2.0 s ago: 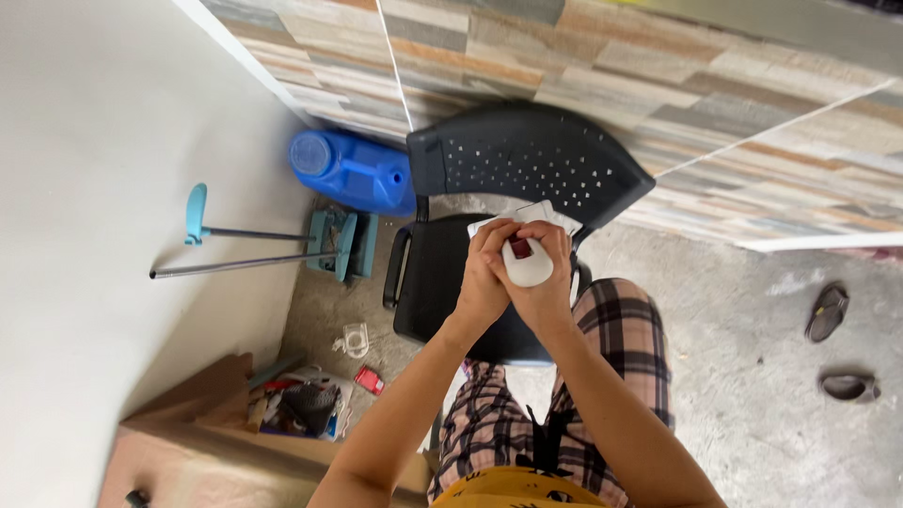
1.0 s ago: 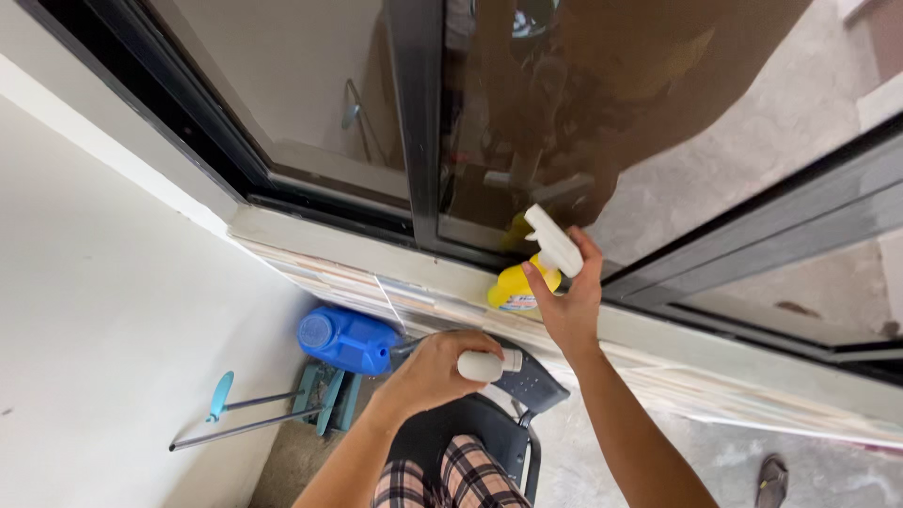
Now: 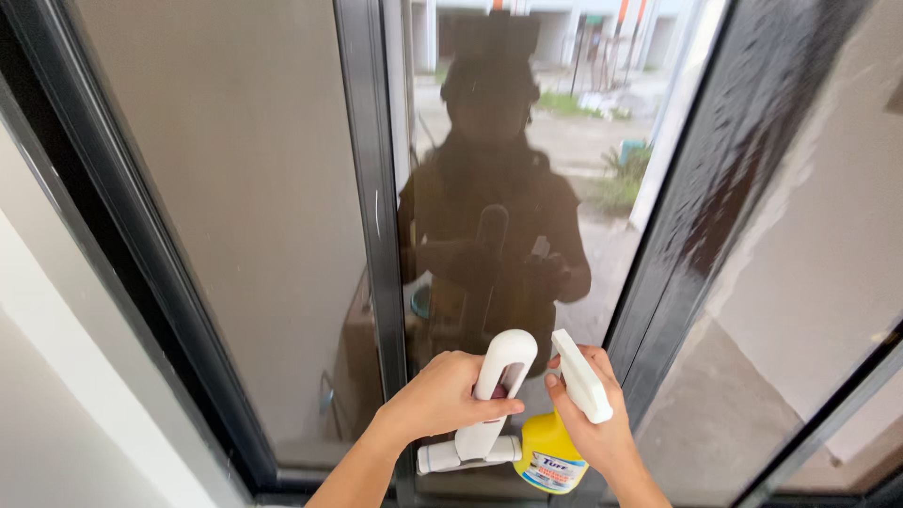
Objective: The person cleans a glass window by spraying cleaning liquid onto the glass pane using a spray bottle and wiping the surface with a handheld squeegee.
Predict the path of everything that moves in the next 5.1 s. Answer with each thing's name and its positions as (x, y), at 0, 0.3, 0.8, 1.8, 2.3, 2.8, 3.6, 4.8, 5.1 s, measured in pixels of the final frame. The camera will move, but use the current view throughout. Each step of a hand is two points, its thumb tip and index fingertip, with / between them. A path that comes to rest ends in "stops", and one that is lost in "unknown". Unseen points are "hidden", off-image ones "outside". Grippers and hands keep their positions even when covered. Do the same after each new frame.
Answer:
white handheld squeegee: (490, 402) (486, 302) (514, 143) (448, 178) (481, 241) (459, 352) (443, 483) outside outside
yellow spray bottle: (562, 428) (589, 356) (669, 217) (611, 68) (699, 129) (539, 325) outside outside outside
left hand: (516, 415)/(501, 395) (515, 301)/(509, 287) (544, 120)/(536, 102) (480, 173)/(474, 154) (513, 258)/(511, 236) (488, 371)/(483, 350) (468, 507)/(466, 478) outside outside
right hand: (552, 379)/(553, 367) (579, 285)/(574, 276) (671, 78)/(663, 61) outside outside (504, 246)/(515, 246) (494, 471)/(504, 471) outside outside

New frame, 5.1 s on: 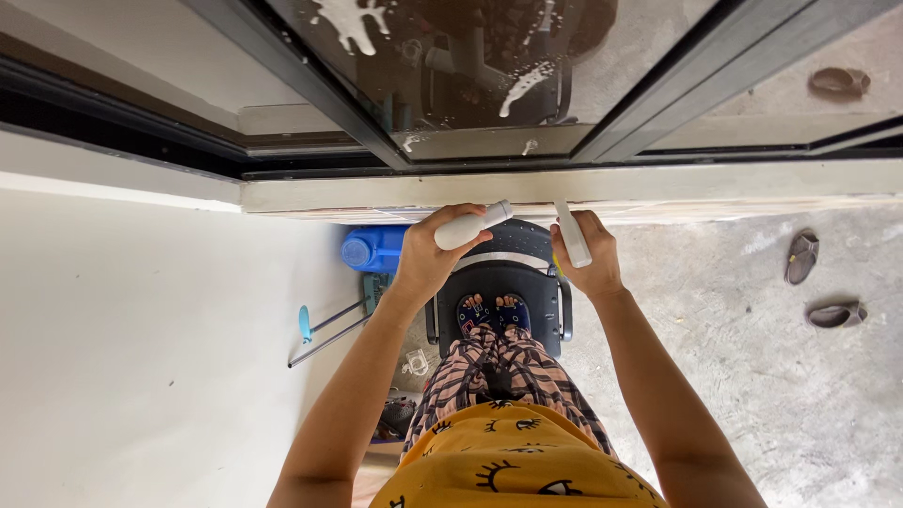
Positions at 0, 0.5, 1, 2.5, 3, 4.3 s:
white handheld squeegee: (467, 226) (503, 227) (521, 217) hidden hidden hidden
yellow spray bottle: (566, 246) (590, 175) (585, 158) hidden hidden hidden
left hand: (488, 239)/(481, 214) (515, 240)/(517, 215) (533, 244)/(540, 212) unknown
right hand: (558, 227)/(564, 222) (580, 179)/(602, 150) (579, 170)/(600, 142) unknown

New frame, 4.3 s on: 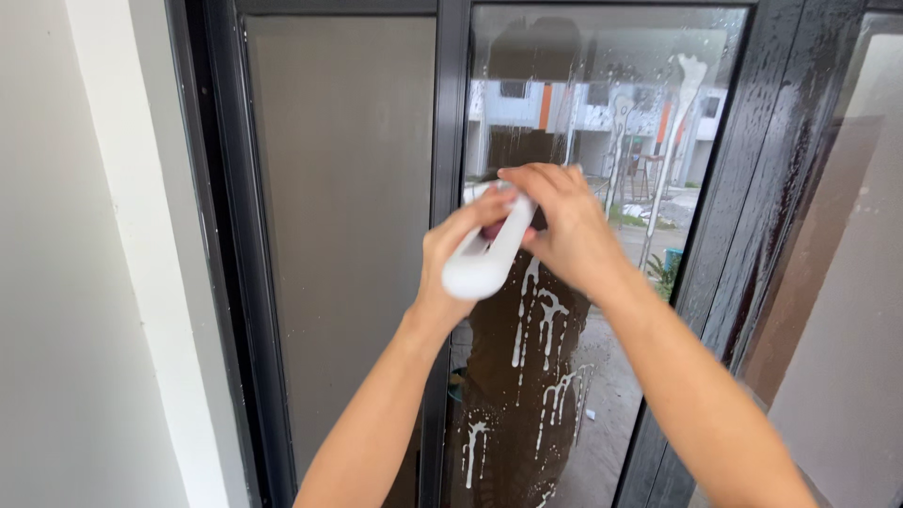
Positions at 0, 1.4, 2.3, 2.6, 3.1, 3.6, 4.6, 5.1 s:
white handheld squeegee: (495, 237) (598, 144) (567, 402) (594, 356) (744, 177) (573, 506) (506, 498) (472, 494)
left hand: (518, 236)/(507, 207) (634, 152)/(621, 114) (596, 424)/(583, 395) (623, 366)/(613, 336) (744, 186)/(750, 140) outside/(596, 500) (521, 332)/(518, 325) outside/(490, 504)
right hand: (521, 238)/(515, 168) (597, 148)/(600, 87) (569, 396)/(562, 346) (595, 326)/(591, 283) (706, 162)/(728, 131) (574, 470)/(579, 429) (505, 348)/(513, 326) (486, 458)/(477, 421)

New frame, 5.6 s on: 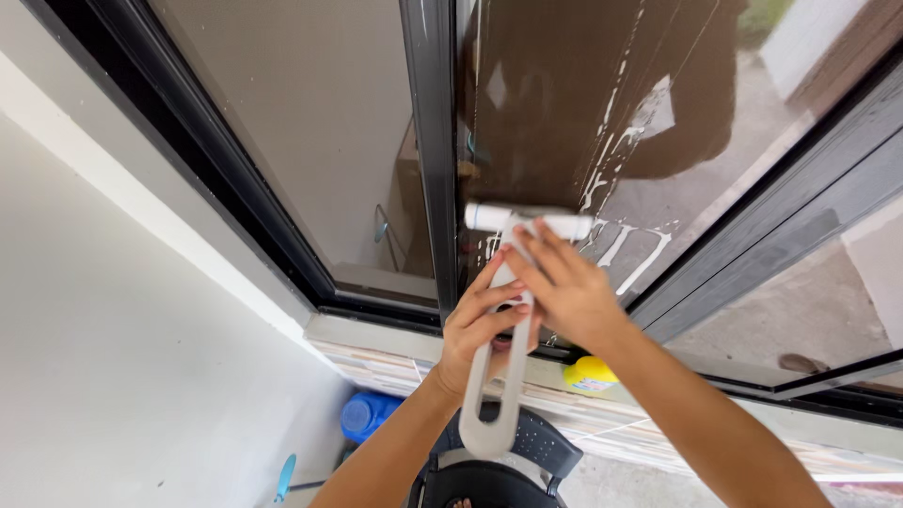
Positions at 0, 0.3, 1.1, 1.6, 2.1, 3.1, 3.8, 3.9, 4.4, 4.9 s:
white handheld squeegee: (506, 313) (603, 199) (597, 291) (679, 248) (611, 325) (490, 363) (551, 386) (552, 391) (576, 401) (586, 409)
yellow spray bottle: (593, 371) (593, 371) (593, 371) (593, 371) (593, 371) (593, 371) (593, 371) (593, 371) (593, 371) (651, 366)
left hand: (538, 321)/(527, 312) (643, 221)/(635, 199) (628, 313)/(620, 301) (708, 260)/(725, 239) (623, 344)/(647, 326) (510, 381)/(513, 361) (556, 405)/(573, 387) (539, 387)/(546, 358) (587, 411)/(574, 375) (598, 421)/(583, 386)
right hand: (530, 292)/(510, 248) (605, 157)/(610, 96) (604, 266)/(603, 220) (677, 201)/(701, 136) (617, 290)/(619, 250) (498, 345)/(485, 315) (550, 359)/(548, 335) (547, 366)/(545, 342) (621, 416)/(656, 401) (638, 367)/(654, 360)

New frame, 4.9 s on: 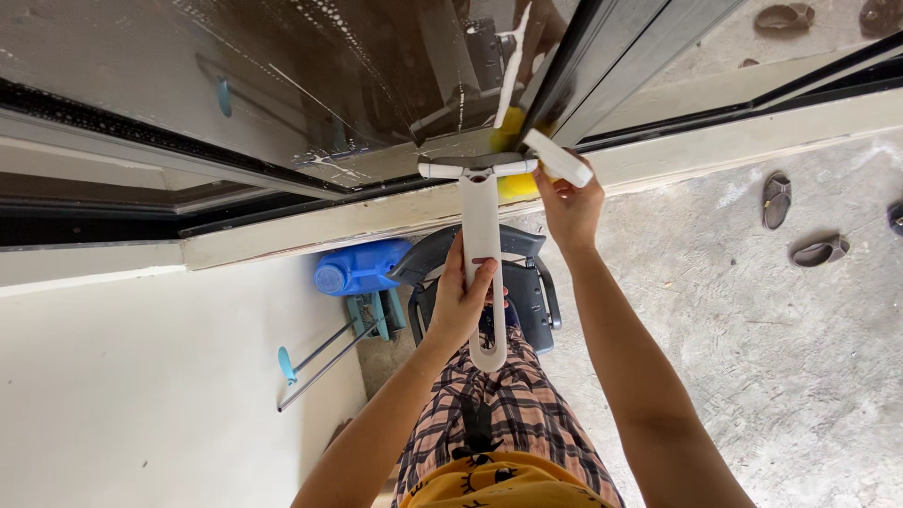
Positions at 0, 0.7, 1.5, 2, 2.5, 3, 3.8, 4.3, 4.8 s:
white handheld squeegee: (481, 251) (489, 257) (441, 202) (473, 230) (439, 238) (323, 239) (399, 259) (396, 215) (443, 246)
yellow spray bottle: (533, 175) (563, 162) stops
left hand: (493, 262)/(474, 225) (501, 278)/(479, 236) (461, 234)/(390, 136) (479, 236)/(457, 200) (446, 259)/(431, 217) (337, 265)/(317, 211) (400, 260)/(385, 233) (407, 242)/(375, 187) (444, 242)/(428, 218)
right hand: (536, 172)/(553, 154) (580, 191)/(609, 175) (444, 113)/(422, 128) (473, 189)/(465, 193) (441, 206)/(439, 204) (302, 211)/(307, 180) (395, 222)/(402, 214) (386, 183)/(388, 150) (436, 203)/(442, 206)

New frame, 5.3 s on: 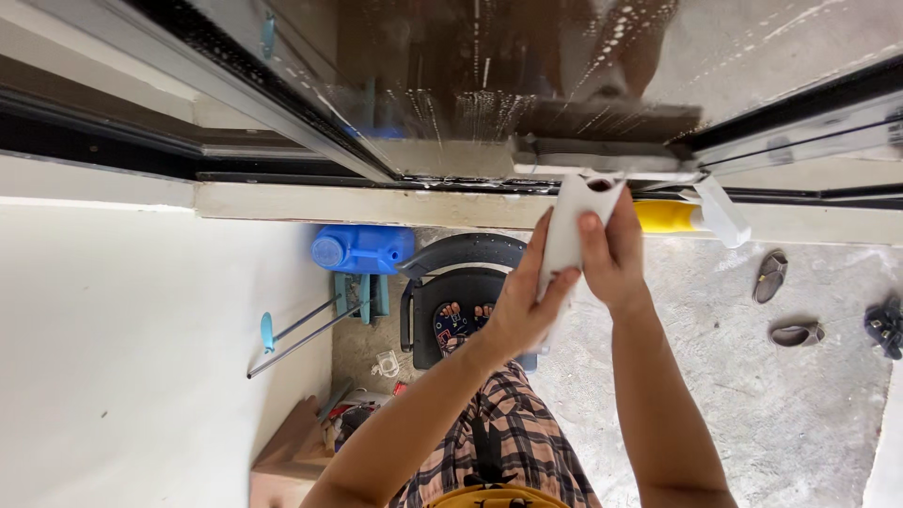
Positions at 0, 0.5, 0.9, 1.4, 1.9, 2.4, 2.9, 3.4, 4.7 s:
white handheld squeegee: (567, 247) (537, 253) (524, 267) (577, 277) hidden hidden hidden hidden hidden
left hand: (572, 277)/(547, 215) (546, 250)/(531, 221) (532, 276)/(516, 233) (568, 298)/(561, 215) unknown
right hand: (588, 214)/(588, 185) (543, 208)/(539, 214) (557, 231)/(543, 221) (558, 240)/(580, 208) unknown

